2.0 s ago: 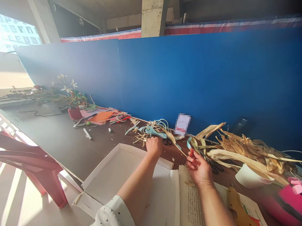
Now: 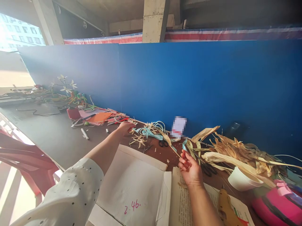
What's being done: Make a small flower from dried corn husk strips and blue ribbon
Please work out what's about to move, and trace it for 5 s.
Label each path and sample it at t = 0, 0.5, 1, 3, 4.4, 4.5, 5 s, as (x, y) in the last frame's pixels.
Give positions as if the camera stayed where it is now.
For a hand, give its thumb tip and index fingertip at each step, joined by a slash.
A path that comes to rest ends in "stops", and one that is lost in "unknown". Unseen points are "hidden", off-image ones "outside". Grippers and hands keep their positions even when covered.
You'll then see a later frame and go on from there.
light blue ribbon piece on a thin stem: (184, 145) (187, 147) (186, 146) (187, 148) hidden hidden (182, 154)
pale green-yellow corn husk: (192, 149) (194, 152) hidden (194, 163) (180, 141) (179, 142) (187, 145)
left hand: (139, 125)/(137, 126) (181, 157)/(180, 155) (188, 155)/(185, 157) (189, 169)/(183, 171) (180, 149)/(179, 151) (180, 149)/(179, 151) (184, 157)/(183, 158)

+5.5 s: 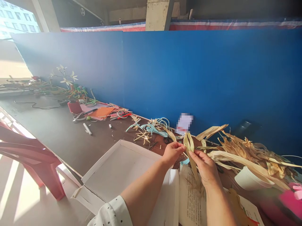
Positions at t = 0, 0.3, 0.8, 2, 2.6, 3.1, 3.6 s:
left hand: (188, 146)/(184, 149) (191, 149)/(187, 152) (190, 150)/(187, 150) (188, 153)/(187, 152) stops

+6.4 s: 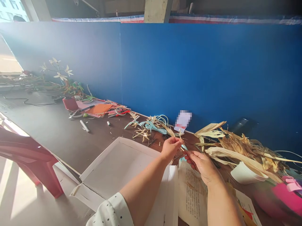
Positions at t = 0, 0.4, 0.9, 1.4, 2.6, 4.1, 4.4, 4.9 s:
thin corn husk strip: (180, 138) (183, 137) (182, 139) (183, 141) (183, 141) (190, 142) (184, 139) (184, 139)
left hand: (185, 140)/(182, 143) (186, 141)/(184, 144) (189, 144)/(187, 147) (191, 146)/(187, 150) (188, 146)/(184, 149) (188, 145)/(187, 148) stops
right hand: (186, 151)/(184, 153) (185, 154)/(184, 154) (185, 154)/(185, 155) (185, 153)/(183, 153) (184, 154)/(182, 153) (182, 154)/(181, 155) (182, 156)/(181, 156) (185, 153)/(184, 153)

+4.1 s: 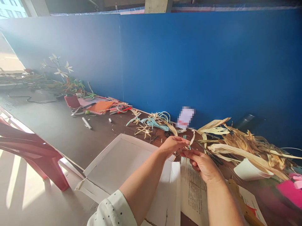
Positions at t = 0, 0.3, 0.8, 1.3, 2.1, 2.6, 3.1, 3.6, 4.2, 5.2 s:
thin corn husk strip: (193, 138) (187, 135) (186, 136) (192, 136) (196, 142) (200, 150) (201, 153) (203, 154) (197, 149) (194, 146)
left hand: (191, 142)/(190, 145) (190, 141)/(189, 142) (191, 141)/(190, 144) (192, 143)/(189, 146) (194, 149)/(192, 151) (194, 155)/(195, 156) (193, 159)/(193, 158) (191, 161)/(191, 160) (188, 155)/(190, 155) (196, 147)/(192, 152)
right hand: (184, 151)/(183, 152) (184, 152)/(183, 152) (187, 150)/(187, 149) (187, 149)/(187, 148) (194, 144)/(194, 145) (206, 142)/(207, 144) (211, 143)/(213, 148) (220, 145)/(220, 148) (203, 143)/(202, 144) (197, 145)/(194, 144)

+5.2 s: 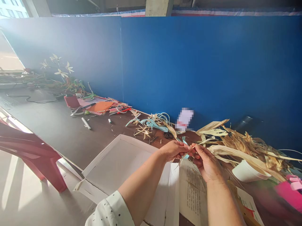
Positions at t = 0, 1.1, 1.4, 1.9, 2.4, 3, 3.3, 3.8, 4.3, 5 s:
thin corn husk strip: (193, 148) (188, 135) (188, 135) (189, 135) (189, 136) (191, 136) (191, 137) stops
left hand: (195, 148)/(191, 153) (188, 141)/(186, 145) (186, 140)/(186, 144) (186, 142)/(187, 145) (186, 142)/(186, 145) (187, 144)/(185, 147) (186, 145)/(185, 147) (186, 146)/(184, 147) (186, 144)/(184, 146) (188, 144)/(185, 148)
right hand: (196, 146)/(193, 145) (199, 148)/(194, 148) (197, 145)/(200, 158) unknown

